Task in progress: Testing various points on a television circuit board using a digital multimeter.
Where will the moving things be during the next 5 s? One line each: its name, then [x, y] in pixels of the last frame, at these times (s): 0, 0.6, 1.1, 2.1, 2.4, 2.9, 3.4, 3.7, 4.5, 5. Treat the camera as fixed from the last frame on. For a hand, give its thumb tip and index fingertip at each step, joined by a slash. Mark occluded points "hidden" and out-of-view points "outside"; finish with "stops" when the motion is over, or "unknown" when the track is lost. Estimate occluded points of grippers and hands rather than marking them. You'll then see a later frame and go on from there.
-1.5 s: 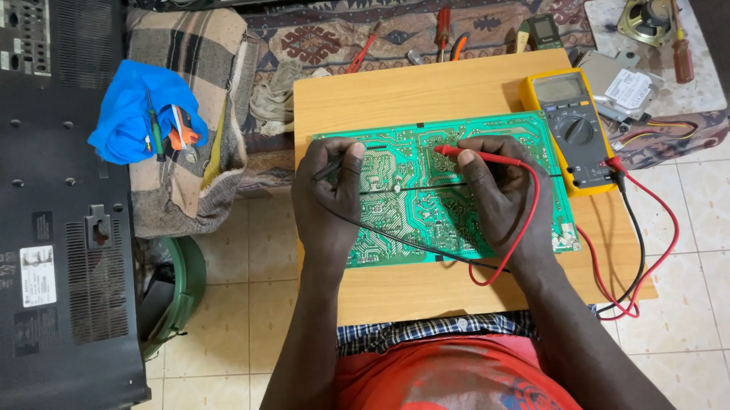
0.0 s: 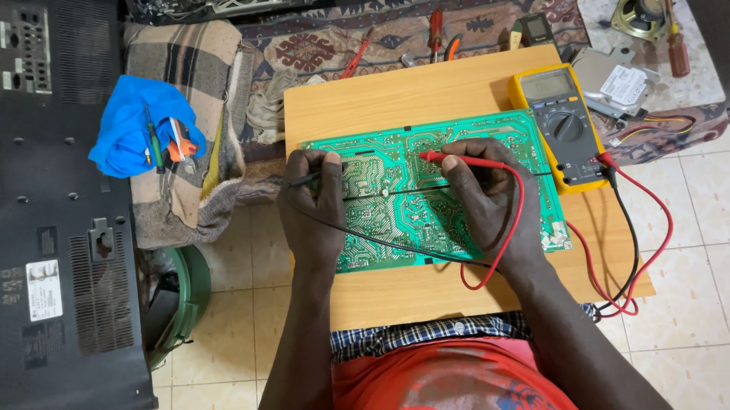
red multimeter probe: [459, 159] [467, 156] [455, 155] [452, 155] [455, 155] [458, 150] [470, 158] [480, 152] [493, 186] [488, 186]
black multimeter probe: [308, 179] [318, 173] [311, 178] [311, 176] [313, 174] [316, 169] [319, 174] [367, 175] [387, 197] [386, 197]
left hand: [330, 157]/[332, 171] [343, 153]/[344, 165] [334, 157]/[334, 172] [334, 156]/[334, 168] [336, 154]/[336, 167] [339, 150]/[340, 161] [343, 151]/[343, 161] [397, 166]/[387, 161] [400, 207]/[411, 192] [402, 204]/[410, 190]
right hand: [447, 159]/[443, 158] [455, 156]/[452, 152] [445, 155]/[443, 155] [442, 154]/[438, 152] [444, 154]/[442, 153] [446, 150]/[443, 148] [471, 151]/[463, 151] [481, 144]/[470, 144] [481, 175]/[466, 187] [476, 175]/[464, 183]

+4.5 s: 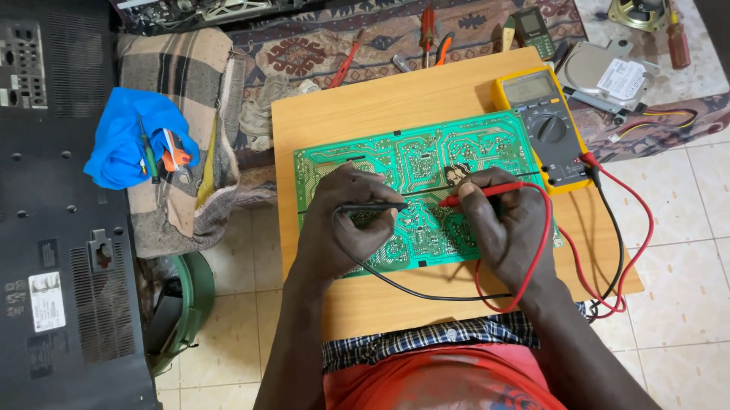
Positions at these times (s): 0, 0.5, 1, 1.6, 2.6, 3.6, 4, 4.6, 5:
red multimeter probe: [479, 194] [475, 193] [474, 192] [473, 191] [477, 189] [477, 170] [476, 161] [459, 169] [459, 170]
black multimeter probe: [373, 206] [373, 206] [372, 206] [371, 205] [372, 205] [368, 199] [367, 199] [364, 179] [366, 183]
left hand: [387, 216]/[397, 202] [389, 212]/[396, 199] [387, 213]/[395, 201] [386, 214]/[392, 202] [383, 212]/[393, 200] [384, 202]/[390, 191] [385, 201]/[390, 190] [382, 174]/[381, 162] [385, 181]/[386, 170]
right hand: [466, 183]/[452, 195] [461, 182]/[451, 191] [458, 182]/[448, 194] [458, 181]/[447, 192] [469, 176]/[455, 185] [460, 164]/[461, 160] [462, 157]/[461, 155] [445, 164]/[442, 159] [446, 167]/[443, 161]

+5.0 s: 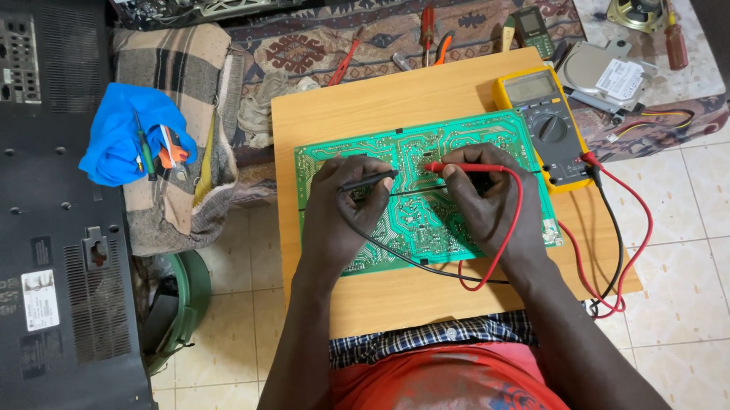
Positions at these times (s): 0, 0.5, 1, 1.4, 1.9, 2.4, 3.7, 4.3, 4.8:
red multimeter probe: [462, 167] [462, 169] [461, 168] [487, 158] [468, 161] [458, 163] [459, 164] [456, 163] [446, 166]
black multimeter probe: [368, 180] [369, 181] [368, 181] [366, 180] [369, 164] [371, 166] [377, 148] stops
left hand: [388, 178]/[389, 167] [384, 180]/[385, 171] [383, 179]/[386, 170] [383, 177]/[386, 168] [389, 160]/[388, 149] [386, 165]/[387, 153] [396, 145]/[399, 143] stops
right hand: [450, 164]/[446, 159] [453, 163]/[448, 162] [450, 164]/[446, 161] [483, 152]/[472, 153] [461, 156]/[449, 150] [446, 158]/[439, 146] [454, 160]/[446, 153] [451, 162]/[443, 152] [434, 163]/[433, 146]

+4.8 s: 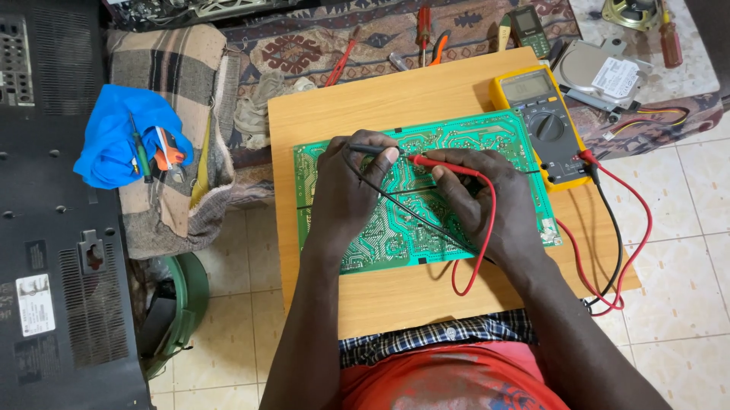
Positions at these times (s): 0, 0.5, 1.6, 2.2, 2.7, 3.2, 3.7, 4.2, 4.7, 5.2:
red multimeter probe: [444, 165] [441, 165] [487, 143] [489, 152] [484, 157] [485, 156] [484, 157] [482, 157] [483, 158] [477, 159]
black multimeter probe: [373, 149] [372, 149] [373, 150] [379, 144] [396, 131] stops
left hand: [391, 145]/[394, 147] [390, 147]/[394, 146] [393, 148]/[395, 147] [399, 144]/[398, 141] [419, 128]/[417, 131] [417, 131]/[416, 137] stops
right hand: [432, 163]/[430, 146] [430, 164]/[425, 144] [484, 143]/[475, 131] [481, 150]/[483, 138] [477, 154]/[477, 141] [478, 152]/[477, 138] [476, 151]/[477, 139] [476, 152]/[475, 140] [477, 152]/[475, 140] [470, 154]/[469, 141]

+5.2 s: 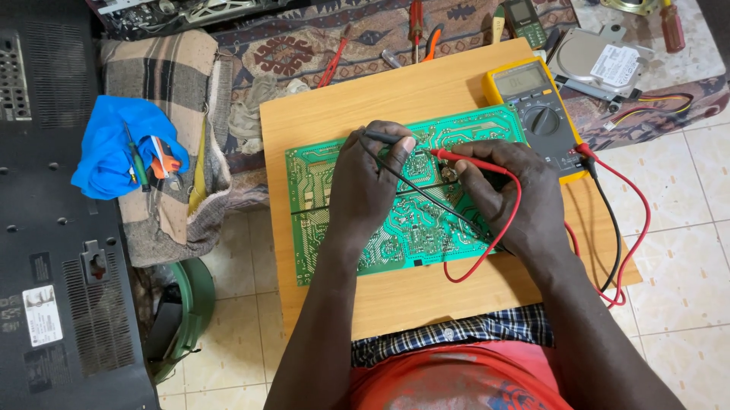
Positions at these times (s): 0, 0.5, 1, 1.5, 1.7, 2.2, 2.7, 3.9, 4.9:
red multimeter probe: [467, 159] [463, 160] [464, 160] [496, 145] [499, 145] [493, 150] [492, 150] [492, 154] [480, 154]
black multimeter probe: [388, 138] [389, 139] [391, 139] [391, 140] [397, 143] [406, 143] [407, 143] [415, 128] [413, 130]
left hand: [409, 136]/[409, 138] [411, 137]/[413, 139] [415, 138]/[414, 138] [414, 139]/[413, 138] [418, 142]/[417, 135] [421, 144]/[424, 129] [424, 146]/[426, 128] [432, 132]/[434, 124] [429, 133]/[434, 123]
right hand: [460, 155]/[458, 141] [456, 158]/[457, 143] [456, 156]/[457, 140] [493, 144]/[492, 131] [495, 145]/[495, 132] [489, 146]/[488, 137] [485, 149]/[484, 141] [486, 149]/[487, 141] [473, 148]/[474, 137]

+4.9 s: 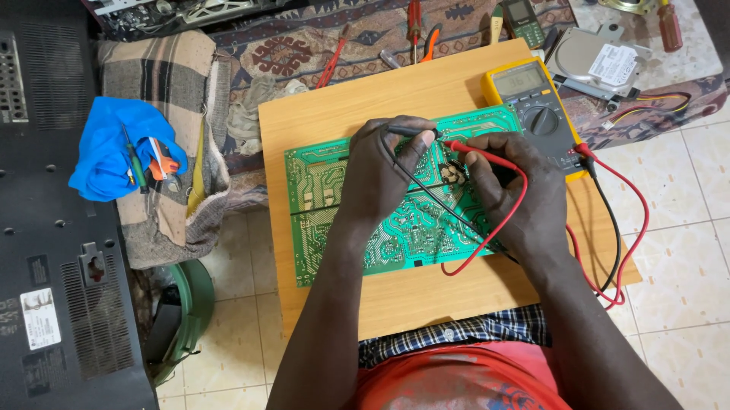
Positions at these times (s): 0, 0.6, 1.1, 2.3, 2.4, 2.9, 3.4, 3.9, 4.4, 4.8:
red multimeter probe: [479, 154] [525, 142] [525, 158] [509, 172] stops
black multimeter probe: [412, 131] [411, 130] [420, 149] [426, 154] stops
left hand: [428, 133]/[433, 123] [426, 134]/[433, 128] [439, 152]/[440, 141] [444, 160]/[447, 144] stops
right hand: [472, 148]/[473, 137] [524, 144]/[526, 136] [521, 162]/[513, 152] [500, 169]/[494, 160] stops

